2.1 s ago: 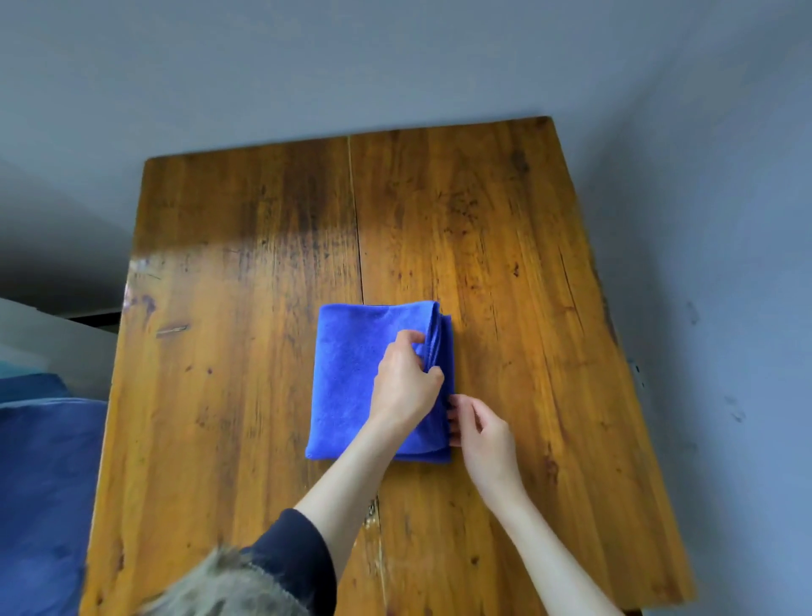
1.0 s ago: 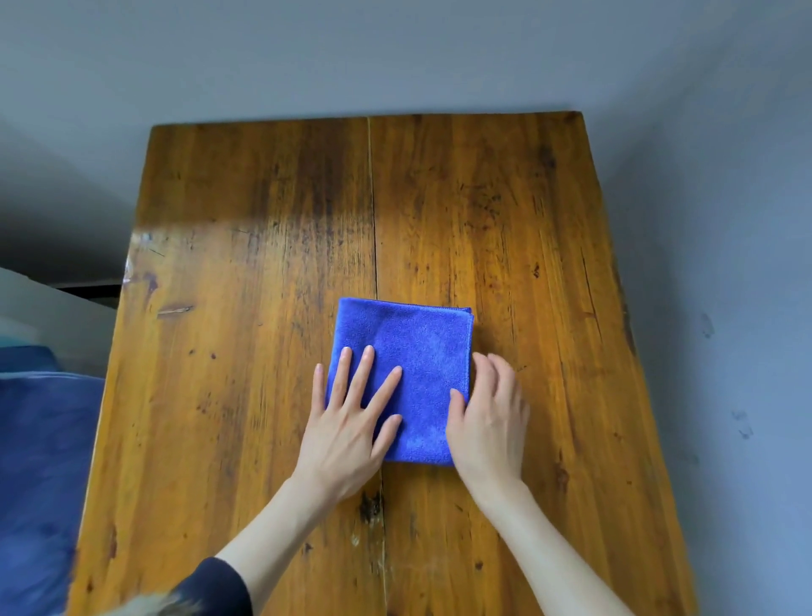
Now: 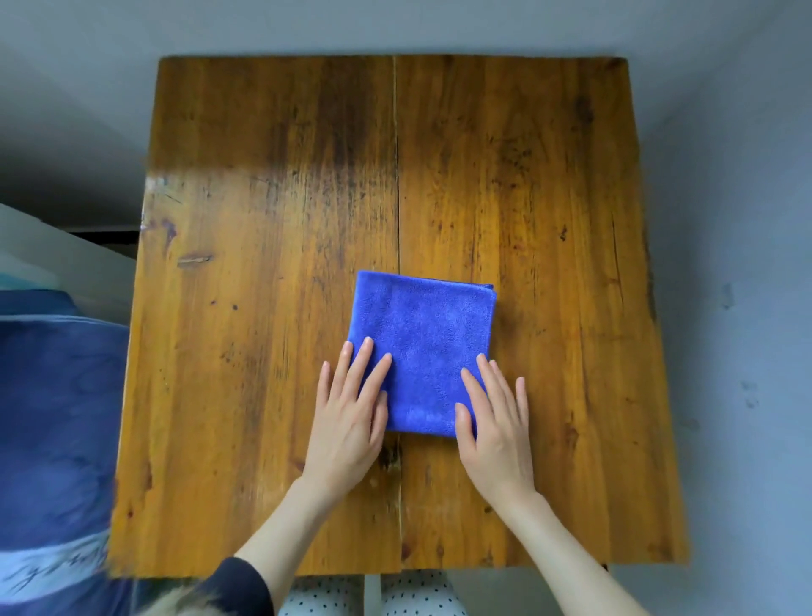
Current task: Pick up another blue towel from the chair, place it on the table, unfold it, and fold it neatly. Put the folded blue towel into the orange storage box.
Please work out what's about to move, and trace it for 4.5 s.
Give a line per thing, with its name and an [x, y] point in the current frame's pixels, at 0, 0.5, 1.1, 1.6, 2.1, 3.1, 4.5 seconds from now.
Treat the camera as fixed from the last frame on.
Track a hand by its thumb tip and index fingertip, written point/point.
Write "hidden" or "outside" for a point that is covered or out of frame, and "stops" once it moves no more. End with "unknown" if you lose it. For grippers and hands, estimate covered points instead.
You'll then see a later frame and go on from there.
folded blue towel: [420, 354] [417, 362] [332, 456] outside outside outside outside
left hand: [382, 393]/[387, 357] [366, 348]/[353, 333] [296, 449]/[285, 423] outside outside outside outside
right hand: [461, 402]/[464, 370] [469, 349]/[478, 356] [399, 409]/[400, 394] outside outside outside outside

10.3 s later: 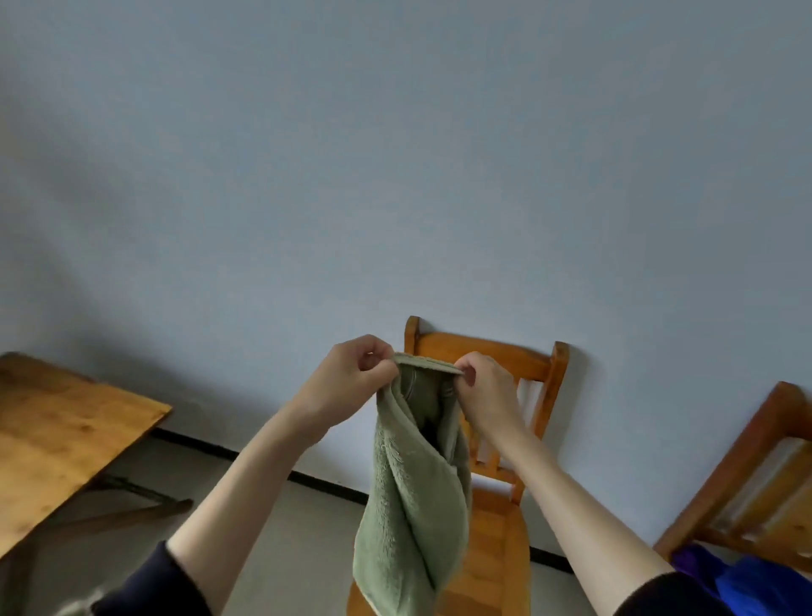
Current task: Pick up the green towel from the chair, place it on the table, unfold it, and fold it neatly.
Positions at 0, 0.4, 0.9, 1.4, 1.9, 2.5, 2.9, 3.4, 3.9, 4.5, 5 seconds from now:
green striped towel: [416, 483] [247, 493] outside outside outside outside outside outside outside outside outside
left hand: [386, 367]/[394, 372] [139, 425]/[133, 428] outside outside outside outside outside outside outside outside outside
right hand: [455, 368]/[450, 374] [249, 368]/[254, 379] outside outside outside outside outside outside outside outside outside

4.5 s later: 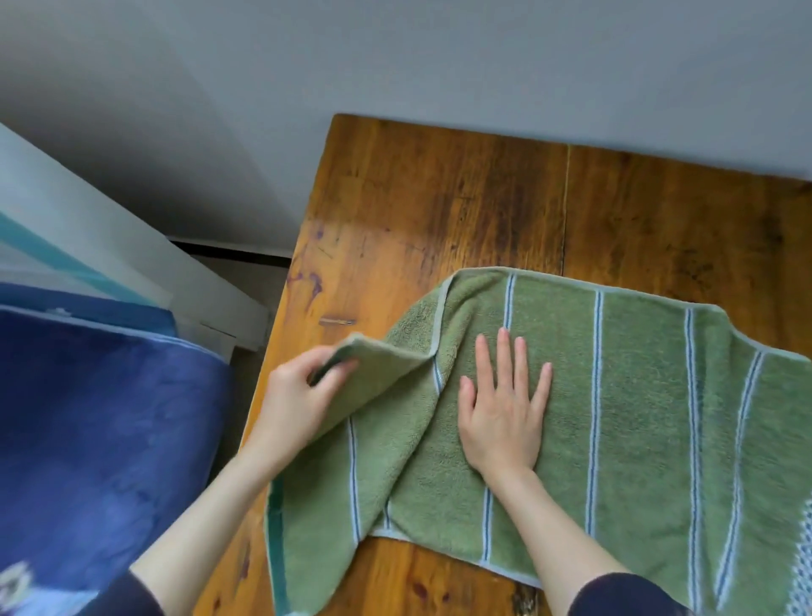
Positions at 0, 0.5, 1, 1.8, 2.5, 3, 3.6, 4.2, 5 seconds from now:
green striped towel: [539, 425] [479, 408] [484, 411] [484, 411] [516, 418] [524, 420] [509, 415] [548, 417] [551, 429]
left hand: [352, 365]/[362, 361] [328, 252]/[315, 226] [355, 260]/[342, 222] [510, 376]/[510, 330] [676, 454]/[670, 401] [679, 453]/[673, 399] [728, 367]/[688, 351] [806, 367]/[792, 356] [732, 288]/[749, 311]
right hand: [467, 377]/[485, 337] [466, 379]/[485, 338] [464, 379]/[485, 339] [632, 427]/[631, 383] outside outside outside outside outside

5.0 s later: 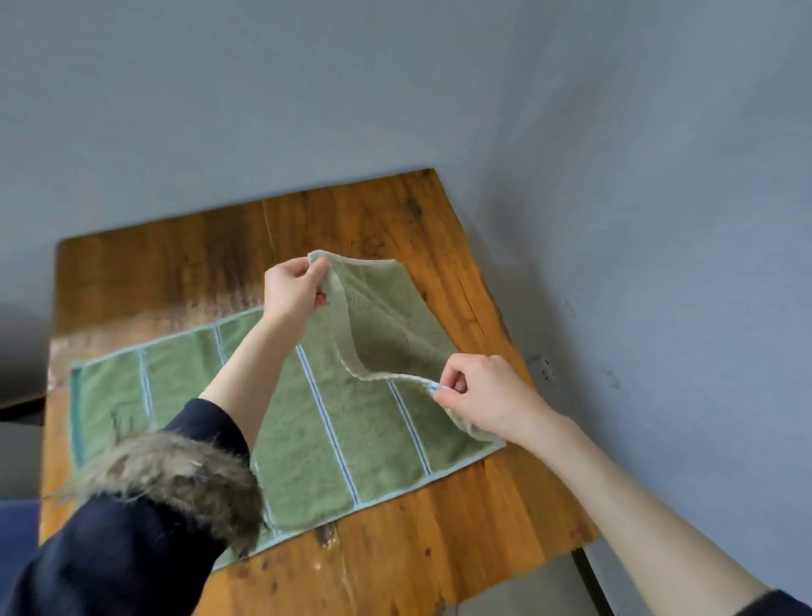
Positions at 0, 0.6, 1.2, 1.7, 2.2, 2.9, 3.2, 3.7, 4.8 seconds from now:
green striped towel: [304, 400] [232, 419] [278, 420] [303, 473] [317, 522] [313, 519] [307, 514] [320, 514] [199, 393]
left hand: [324, 260]/[333, 270] [37, 315]/[48, 316] [125, 468]/[110, 441] [181, 411]/[198, 387] [242, 408]/[271, 380] [177, 436]/[168, 443] [148, 424]/[145, 434] [175, 417]/[163, 418] outside
right hand: [432, 388]/[442, 393] [59, 543]/[77, 537] [224, 459]/[221, 406] [248, 489]/[271, 448] [356, 415]/[355, 414] [349, 366]/[349, 366] [359, 336]/[354, 340] [355, 345]/[358, 348] [335, 260]/[320, 258]

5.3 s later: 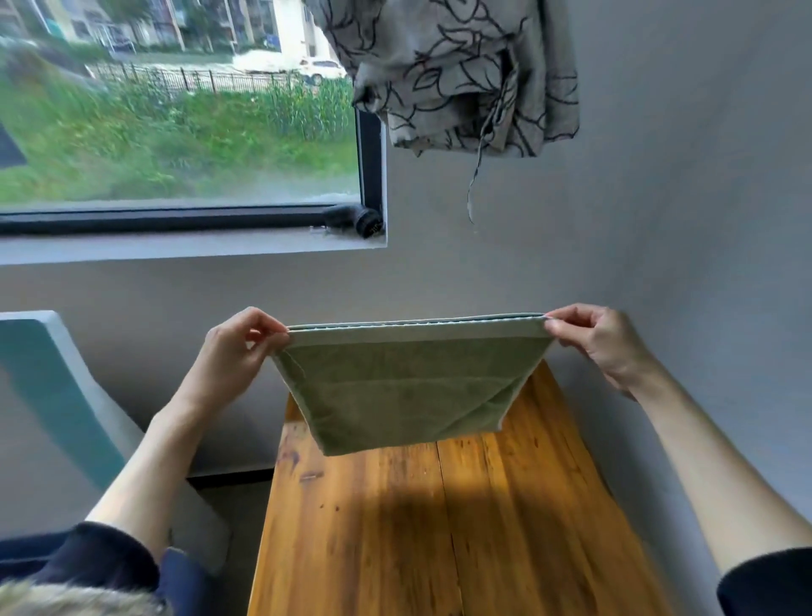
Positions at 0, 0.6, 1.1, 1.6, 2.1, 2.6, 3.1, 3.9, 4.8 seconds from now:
green striped towel: [412, 384] [402, 409] [407, 393] [409, 379] [420, 461] [433, 557] [429, 522] [423, 519] [421, 515]
left hand: [283, 339]/[284, 337] [261, 331]/[275, 312] [271, 326]/[283, 325] [295, 309]/[306, 311] [312, 481]/[328, 487] [329, 612]/outside [341, 484]/[345, 483] [344, 470]/[345, 469] [398, 511]/[393, 493]
right hand: [543, 324]/[540, 322] [526, 324]/[518, 322] [531, 311]/[523, 317] [526, 302]/[518, 304] [529, 466]/[523, 468] [554, 607]/[545, 615] [511, 478]/[507, 479] [493, 460]/[490, 459] [438, 505]/[439, 482]

